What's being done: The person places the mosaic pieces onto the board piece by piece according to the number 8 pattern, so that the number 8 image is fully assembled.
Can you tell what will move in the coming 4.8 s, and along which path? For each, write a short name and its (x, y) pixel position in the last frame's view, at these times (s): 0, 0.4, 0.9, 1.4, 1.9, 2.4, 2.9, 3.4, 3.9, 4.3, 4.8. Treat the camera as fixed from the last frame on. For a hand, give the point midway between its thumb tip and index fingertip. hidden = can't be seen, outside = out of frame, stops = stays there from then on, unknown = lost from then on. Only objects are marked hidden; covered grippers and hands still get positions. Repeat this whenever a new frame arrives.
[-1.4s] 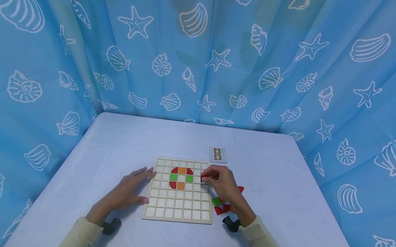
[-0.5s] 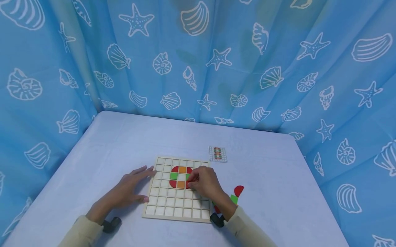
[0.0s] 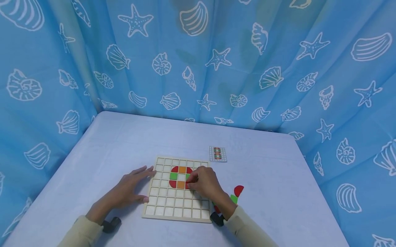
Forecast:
red quarter-circle tile: (239, 188) (239, 188) (239, 188) (239, 188) (239, 187) (215, 181) (184, 186) (172, 191) stops
right hand: (190, 182) (199, 177) (226, 176) (242, 184) (240, 184) (218, 178) (188, 182) (176, 186) (179, 185) (207, 181) (224, 191)

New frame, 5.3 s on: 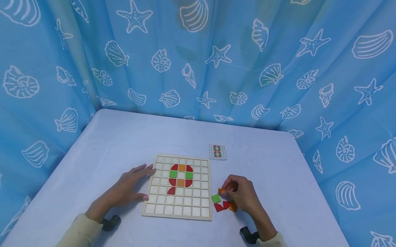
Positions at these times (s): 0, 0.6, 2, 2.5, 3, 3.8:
orange square tile: (222, 191) (187, 190) (179, 191) stops
red quarter-circle tile: (235, 191) (235, 191) hidden (235, 190) (228, 184) (204, 178)
right hand: (223, 188) (191, 185) (225, 181) (236, 188) (228, 180) (204, 177)

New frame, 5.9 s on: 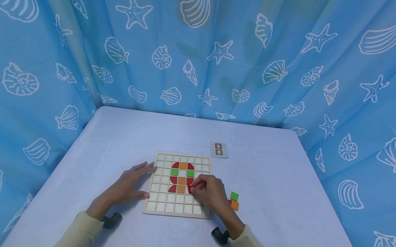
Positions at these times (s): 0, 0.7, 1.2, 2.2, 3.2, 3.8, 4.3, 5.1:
green square tile: (235, 196) (235, 196) (230, 193) (221, 188) (172, 199) stops
right hand: (194, 185) (194, 185) (224, 183) (223, 185) (177, 194) (175, 193) (202, 186) (218, 192)

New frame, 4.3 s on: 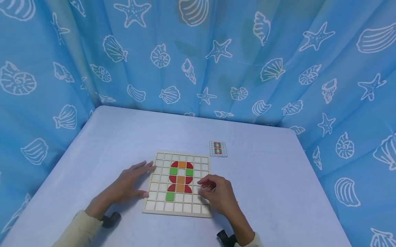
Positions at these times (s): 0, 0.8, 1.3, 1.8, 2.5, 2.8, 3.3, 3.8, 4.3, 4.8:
green square tile: (216, 195) (216, 195) (199, 194) (189, 196) stops
red quarter-circle tile: (218, 204) (218, 204) (218, 204) (218, 204) (218, 204) (218, 204) (219, 200) (212, 187) (204, 183) (186, 190)
right hand: (201, 185) (218, 191) (202, 190) (192, 192) (206, 185) (218, 191) (219, 197) (215, 183) (205, 180) (189, 184)

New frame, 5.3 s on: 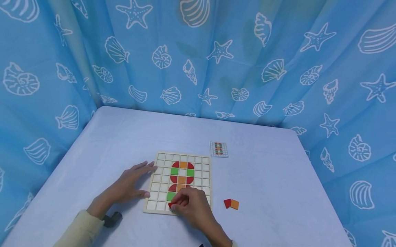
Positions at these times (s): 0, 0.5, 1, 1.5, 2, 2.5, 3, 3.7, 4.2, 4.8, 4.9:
orange square tile: (235, 204) (235, 204) (235, 204) (235, 204) (235, 204) (219, 196) (186, 204) (178, 207) stops
right hand: (175, 202) (174, 202) (186, 195) (228, 195) (238, 201) (222, 193) (190, 200) (182, 203) (199, 195) (229, 199) (229, 200)

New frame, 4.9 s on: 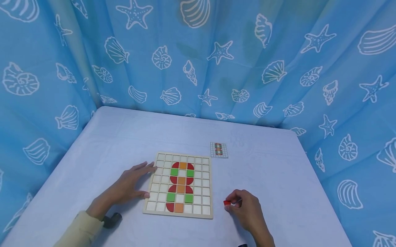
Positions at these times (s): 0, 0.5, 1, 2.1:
red quarter-circle tile: (227, 202) (220, 204) (191, 206) (187, 207)
right hand: (228, 201) (224, 200) (196, 201) (222, 158)

